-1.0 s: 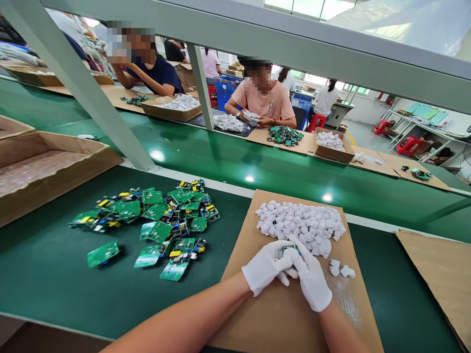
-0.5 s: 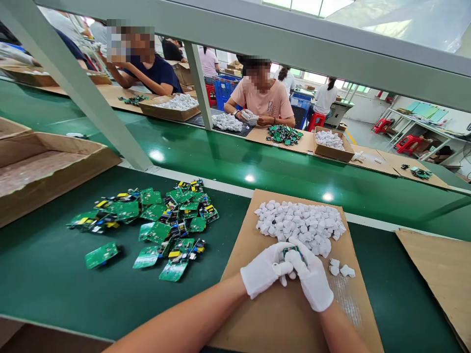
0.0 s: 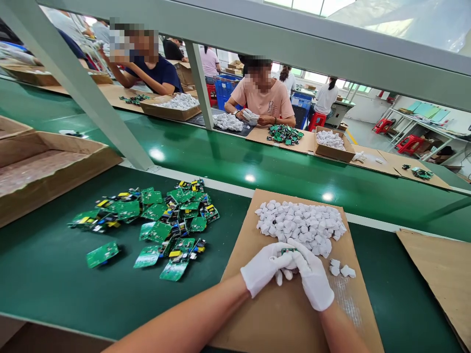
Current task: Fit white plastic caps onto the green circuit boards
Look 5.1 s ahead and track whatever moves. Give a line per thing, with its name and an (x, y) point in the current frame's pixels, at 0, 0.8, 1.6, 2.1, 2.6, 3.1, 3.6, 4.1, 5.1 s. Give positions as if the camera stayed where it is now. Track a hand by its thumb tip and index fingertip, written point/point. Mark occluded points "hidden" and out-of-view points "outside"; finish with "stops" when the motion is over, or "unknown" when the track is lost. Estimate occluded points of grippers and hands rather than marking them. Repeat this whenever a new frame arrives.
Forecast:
green circuit board with white cap: (287, 254) (289, 253) (278, 269) (238, 207) (218, 176) stops
green circuit board: hidden hidden hidden hidden hidden (230, 198) (236, 200) (307, 266) (292, 250)
left hand: (297, 256)/(300, 255) (297, 255)/(300, 260) (301, 266)/(301, 263) (257, 178)/(254, 175) (205, 179)/(203, 176) (229, 195)/(229, 191) (235, 208)/(236, 203) (311, 276)/(310, 267) (294, 255)/(294, 248)
right hand: (294, 251)/(289, 238) (296, 251)/(291, 235) (300, 252)/(296, 234) (292, 257)/(291, 238) (279, 267)/(278, 248) (285, 265)/(280, 248) (288, 264)/(279, 256) (349, 266)/(342, 254) (289, 347)/(285, 287)

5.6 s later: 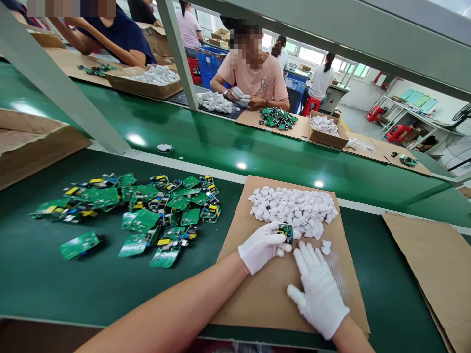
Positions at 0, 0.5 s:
right hand: (291, 295)/(289, 256) (310, 253)/(309, 240)

